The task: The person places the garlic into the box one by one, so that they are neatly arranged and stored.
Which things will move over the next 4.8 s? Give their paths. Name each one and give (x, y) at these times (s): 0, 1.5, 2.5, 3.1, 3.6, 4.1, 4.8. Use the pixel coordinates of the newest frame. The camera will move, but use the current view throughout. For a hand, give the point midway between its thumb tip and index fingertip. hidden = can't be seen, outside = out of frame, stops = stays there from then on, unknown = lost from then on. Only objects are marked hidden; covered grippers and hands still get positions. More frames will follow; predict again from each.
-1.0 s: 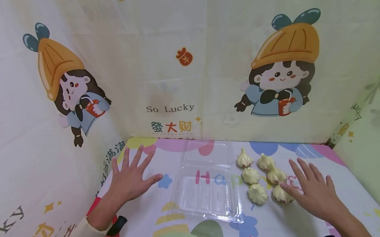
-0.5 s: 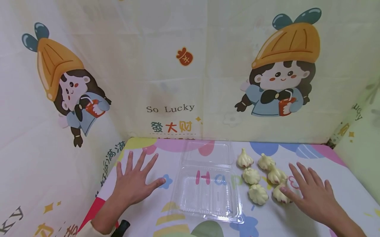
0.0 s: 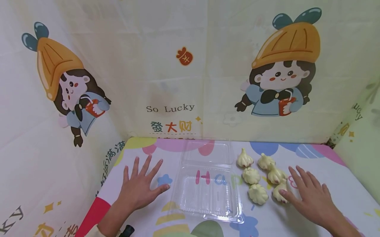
white garlic bulb: (280, 193) (282, 191) (285, 190) (280, 186) (273, 182) (268, 180) (259, 177)
right hand: (287, 178) (284, 192) (288, 191) (283, 186) (275, 183) (269, 182) (261, 180)

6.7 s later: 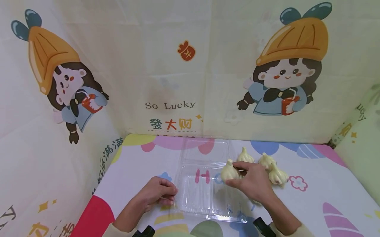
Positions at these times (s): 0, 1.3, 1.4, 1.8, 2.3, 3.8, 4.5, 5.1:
white garlic bulb: (229, 173) (205, 174) (204, 174) (199, 174) (194, 174) (190, 177) stops
right hand: (228, 175) (204, 176) (203, 177) (196, 177) (192, 177) (188, 180) stops

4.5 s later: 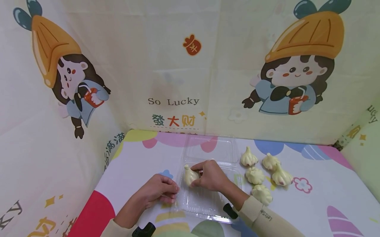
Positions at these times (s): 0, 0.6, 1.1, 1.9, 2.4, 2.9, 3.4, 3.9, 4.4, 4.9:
right hand: (189, 180) (190, 182) (191, 182) (203, 172) (227, 170) (248, 177) (269, 190) (261, 197) stops

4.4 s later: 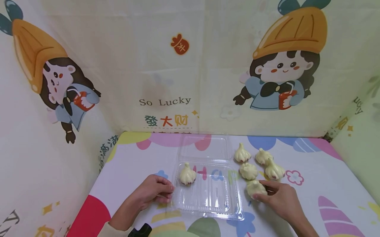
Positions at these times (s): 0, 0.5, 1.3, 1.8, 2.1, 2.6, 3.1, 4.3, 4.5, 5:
white garlic bulb: (255, 189) (254, 188) (250, 186) (243, 184) (239, 183) (233, 180) (227, 179) (212, 178) (211, 178) (207, 177)
right hand: (257, 192) (256, 192) (252, 189) (245, 188) (240, 186) (234, 184) (227, 182) (212, 180) (211, 180) (206, 179)

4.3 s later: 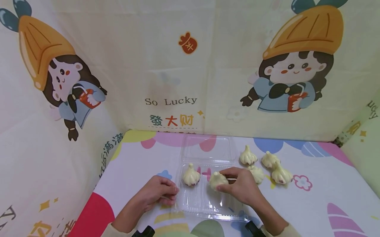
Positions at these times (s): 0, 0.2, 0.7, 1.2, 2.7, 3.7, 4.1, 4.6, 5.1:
white garlic bulb: (218, 181) (216, 180) (212, 179) (211, 178) stops
right hand: (217, 183) (216, 183) (211, 181) (210, 180) (209, 181) (232, 171) (251, 169) (269, 166) (282, 166)

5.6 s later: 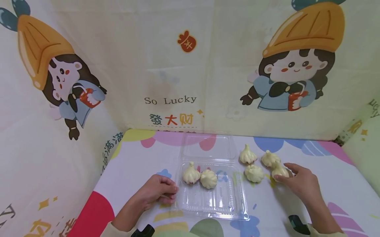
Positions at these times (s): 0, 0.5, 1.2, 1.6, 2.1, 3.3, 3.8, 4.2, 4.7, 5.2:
white garlic bulb: (280, 172) (280, 172) (279, 171) (276, 171) (268, 170) (251, 170) (244, 170) (238, 170) (233, 171) (231, 170)
right hand: (283, 171) (282, 173) (281, 170) (276, 170) (267, 170) (251, 171) (243, 171) (238, 172) (232, 172) (231, 172)

